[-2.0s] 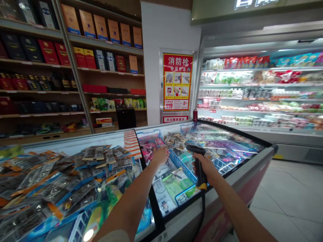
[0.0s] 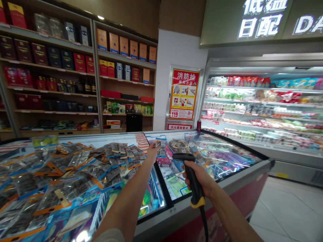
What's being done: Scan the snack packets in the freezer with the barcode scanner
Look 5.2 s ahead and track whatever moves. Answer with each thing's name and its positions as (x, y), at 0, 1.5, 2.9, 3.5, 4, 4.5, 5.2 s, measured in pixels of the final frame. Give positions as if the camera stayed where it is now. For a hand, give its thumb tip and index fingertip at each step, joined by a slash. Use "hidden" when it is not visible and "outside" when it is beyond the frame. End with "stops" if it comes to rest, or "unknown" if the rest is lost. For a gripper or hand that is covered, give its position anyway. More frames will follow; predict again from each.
black and yellow barcode scanner: (193, 179) (219, 166) (203, 172) (199, 174) (194, 176) (208, 168) (222, 170)
clear packet of dark snacks: hidden hidden hidden (167, 149) (159, 147) hidden hidden
left hand: (161, 147)/(159, 143) (186, 154)/(187, 149) unknown
right hand: (185, 162)/(183, 168) (214, 156)/(214, 160) (197, 159)/(196, 163) (192, 159)/(191, 165) (187, 160)/(186, 167) (203, 155)/(202, 159) (217, 159)/(218, 164)

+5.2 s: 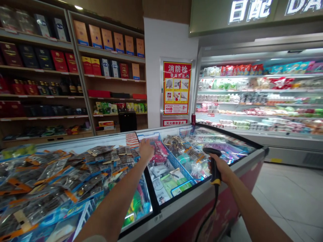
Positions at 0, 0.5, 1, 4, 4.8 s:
black and yellow barcode scanner: (215, 165) (224, 167) (211, 168) (208, 161) (206, 162)
clear packet of dark snacks: hidden (192, 157) (177, 159) hidden hidden
left hand: (152, 146)/(150, 140) (195, 163)/(194, 157) (175, 158)/(173, 154) unknown
right hand: (209, 155)/(210, 159) (218, 155)/(218, 160) (205, 155)/(204, 159) (203, 150)/(202, 154) (200, 150)/(199, 154)

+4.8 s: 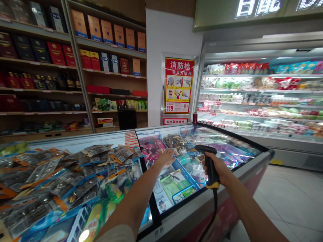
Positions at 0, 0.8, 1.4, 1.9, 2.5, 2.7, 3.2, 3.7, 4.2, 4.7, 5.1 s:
black and yellow barcode scanner: (211, 167) (202, 177) (192, 192) (203, 172) (232, 173) (236, 174) (231, 177) (199, 179) (200, 175) (198, 170) (211, 169)
clear packet of dark snacks: hidden (161, 153) (152, 149) (126, 152) (121, 156) (121, 156) hidden hidden hidden hidden hidden
clear packet of dark snacks: hidden hidden hidden hidden hidden hidden (193, 153) (164, 144) (151, 144) (121, 149) hidden
left hand: (174, 157)/(176, 152) (163, 149)/(163, 140) (153, 143)/(152, 135) (126, 143)/(126, 139) (177, 148)/(180, 143) (197, 156)/(197, 150) (192, 157)/(192, 154) (162, 148)/(162, 146) (149, 147)/(149, 145) (113, 152)/(115, 151) (125, 148)/(121, 140)
right hand: (204, 153)/(204, 158) (193, 161)/(192, 166) (181, 171)/(180, 177) (196, 158)/(195, 162) (225, 160)/(225, 164) (229, 161)/(229, 165) (223, 161)/(222, 166) (191, 161)/(189, 168) (192, 159)/(191, 164) (191, 157)/(192, 162) (203, 156)/(205, 161)

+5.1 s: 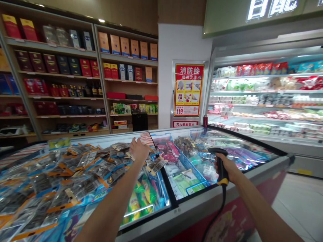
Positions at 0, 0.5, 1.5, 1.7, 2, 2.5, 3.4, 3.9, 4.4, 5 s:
black and yellow barcode scanner: (222, 166) (238, 167) (217, 176) (215, 180) (216, 179) (220, 168) (232, 161) (216, 166) (210, 168) (207, 168)
clear packet of dark snacks: hidden (199, 149) (174, 149) (173, 148) (171, 147) (146, 151) (143, 157) hidden hidden hidden
left hand: (145, 144)/(141, 138) (203, 153)/(202, 148) (172, 140)/(173, 143) (169, 139)/(171, 142) (167, 138)/(168, 141) (143, 141)/(144, 143) (190, 143)/(191, 144) (173, 136)/(174, 137) (175, 150)/(174, 147) (179, 152)/(177, 152)
right hand: (214, 154)/(216, 159) (231, 155)/(232, 159) (207, 161)/(207, 166) (204, 164)/(205, 170) (204, 162)/(205, 168) (211, 155)/(211, 160) (226, 151)/(225, 154) (208, 152)/(207, 157) (202, 152)/(201, 157) (200, 152)/(198, 158)

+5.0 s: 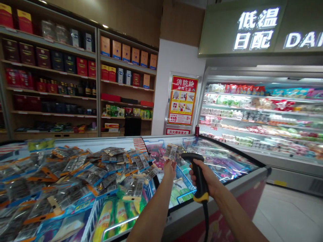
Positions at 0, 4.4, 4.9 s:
black and yellow barcode scanner: (199, 176) (56, 164) (104, 164)
left hand: (172, 160)/(170, 160) (53, 152)/(82, 155) (109, 153)/(116, 162)

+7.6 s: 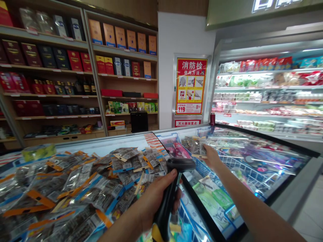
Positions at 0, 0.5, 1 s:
black and yellow barcode scanner: (170, 195) (170, 196) (161, 184)
clear packet of dark snacks: (199, 147) (193, 145) (192, 148)
left hand: (175, 169)/(180, 184) (176, 168)/(181, 183) (165, 162)/(169, 175)
right hand: (202, 145)/(201, 146) (201, 141)/(192, 139) (197, 142)/(191, 142)

